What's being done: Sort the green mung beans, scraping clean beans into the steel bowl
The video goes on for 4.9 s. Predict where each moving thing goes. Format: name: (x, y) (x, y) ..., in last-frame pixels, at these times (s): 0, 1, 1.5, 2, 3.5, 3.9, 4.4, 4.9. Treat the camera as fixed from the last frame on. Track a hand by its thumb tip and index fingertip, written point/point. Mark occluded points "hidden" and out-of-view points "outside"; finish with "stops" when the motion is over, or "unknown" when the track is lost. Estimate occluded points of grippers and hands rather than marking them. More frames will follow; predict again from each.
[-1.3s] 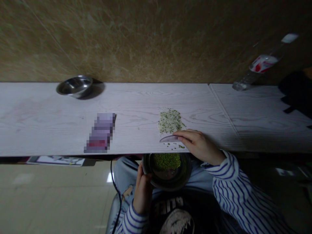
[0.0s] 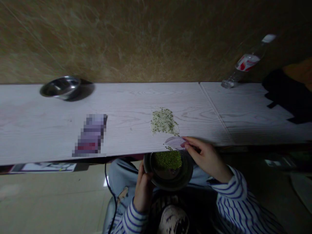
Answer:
steel bowl of green mung beans: (168, 170) (156, 174) (169, 179) (171, 179) (166, 173) stops
clear plastic scraper: (175, 142) (177, 141) (186, 141) (192, 138) (177, 106) (172, 110) (173, 116) (173, 118)
left hand: (151, 170)/(149, 156) (136, 178)/(137, 165) (147, 180)/(149, 165) (150, 177)/(153, 164) (146, 170)/(147, 159) (146, 171)/(147, 159) (148, 172)/(149, 159) unknown
right hand: (186, 144)/(180, 138) (188, 144)/(182, 137) (196, 143)/(191, 137) (202, 140)/(197, 135) (180, 105)/(177, 101) (176, 110)/(172, 107) (176, 115)/(171, 112) (176, 118)/(171, 115)

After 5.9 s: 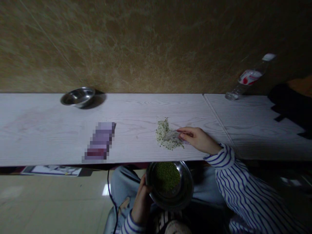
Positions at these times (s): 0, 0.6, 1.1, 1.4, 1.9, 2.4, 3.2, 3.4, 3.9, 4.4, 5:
clear plastic scraper: (174, 135) (174, 137) (174, 140) (161, 140) (151, 141) (164, 144) (176, 132) (173, 136) (171, 143) (170, 147) (177, 154)
pile of mixed rice and mung beans: (167, 135) (166, 136) (166, 137) (164, 134) (165, 147) (162, 131) (167, 138) stops
right hand: (180, 135)/(174, 132) (183, 137)/(177, 132) (182, 141)/(176, 137) (171, 138)/(163, 138) (158, 134)/(153, 138) (172, 137)/(166, 142) (183, 135)/(177, 132) (181, 138)/(175, 135) (179, 144)/(173, 141) (179, 148)/(173, 145) (186, 155)/(181, 151)

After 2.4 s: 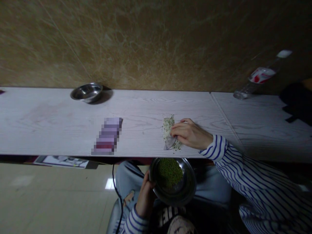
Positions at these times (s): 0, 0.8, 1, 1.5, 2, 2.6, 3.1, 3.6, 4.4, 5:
clear plastic scraper: (170, 141) (182, 129) (180, 133) (178, 140) (177, 144) (184, 150) (175, 152) (169, 152) (180, 147) (187, 151)
pile of mixed rice and mung beans: (169, 128) (174, 135) stops
right hand: (178, 134)/(172, 139) (189, 132)/(184, 129) (187, 135)/(182, 132) (186, 141)/(179, 138) (186, 145)/(180, 142) (193, 152)/(187, 148) (187, 154)/(180, 151) (178, 158)/(172, 151) (189, 152)/(183, 144) (196, 157)/(191, 151)

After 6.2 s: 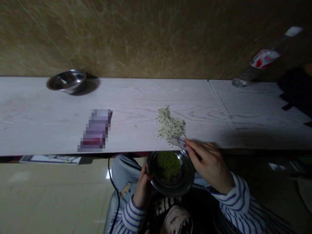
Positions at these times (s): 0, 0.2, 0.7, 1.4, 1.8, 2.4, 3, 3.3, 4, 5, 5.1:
clear plastic scraper: (178, 142) (181, 142) (176, 144) (184, 147) (185, 146) (182, 147) (179, 147) (180, 144) (177, 145) (182, 142) (182, 142)
right hand: (189, 147)/(183, 141) (192, 147)/(187, 141) (187, 149)/(182, 143) (197, 153)/(191, 147) (197, 151)/(190, 146) (196, 153)/(188, 147) (191, 151)/(185, 146) (192, 149)/(186, 143) (190, 149)/(184, 143) stops

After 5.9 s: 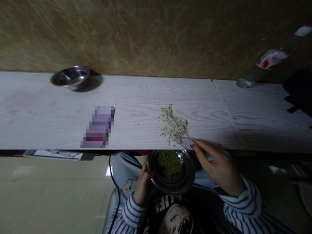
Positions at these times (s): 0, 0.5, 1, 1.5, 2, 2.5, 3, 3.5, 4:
steel bowl of green mung beans: (171, 171) (170, 171) (170, 171) (169, 171) (169, 171) (169, 171) (168, 171) (167, 171) (164, 173)
clear plastic scraper: (186, 141) (184, 142) (181, 143) (181, 141) (178, 142) (179, 139) (178, 141) (174, 140) (170, 148)
left hand: (153, 171)/(154, 159) (152, 171)/(154, 160) (152, 172)/(153, 160) (152, 171)/(153, 160) (151, 172)/(153, 159) (150, 172)/(152, 159) (150, 172)/(151, 158) (148, 172)/(149, 157) (144, 173)/(144, 158)
right hand: (196, 147)/(189, 140) (196, 148)/(188, 141) (193, 149)/(186, 142) (192, 146)/(187, 140) (189, 147)/(183, 140) (190, 144)/(185, 138) (190, 146)/(183, 140) (185, 144)/(178, 138) (181, 150)/(174, 145)

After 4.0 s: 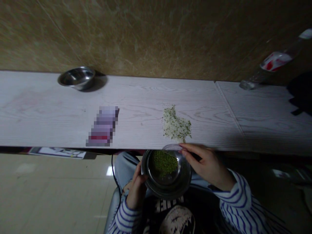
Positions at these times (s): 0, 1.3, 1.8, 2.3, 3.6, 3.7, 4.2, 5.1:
steel bowl of green mung beans: (166, 173) (173, 174) (175, 174) (175, 174) (177, 174) stops
clear plastic scraper: (173, 148) (181, 133) (199, 123) (196, 121) (189, 132) (190, 132) (194, 136) (199, 143)
left hand: (146, 173)/(147, 158) (151, 171)/(153, 157) (155, 171)/(157, 157) (155, 171)/(157, 157) (158, 171)/(159, 157) stops
right hand: (185, 150)/(177, 145) (190, 130)/(183, 129) (208, 124)/(204, 119) (203, 123)/(200, 118) (197, 133)/(192, 127) (198, 134)/(192, 128) (205, 138)/(199, 133) (209, 145)/(204, 141)

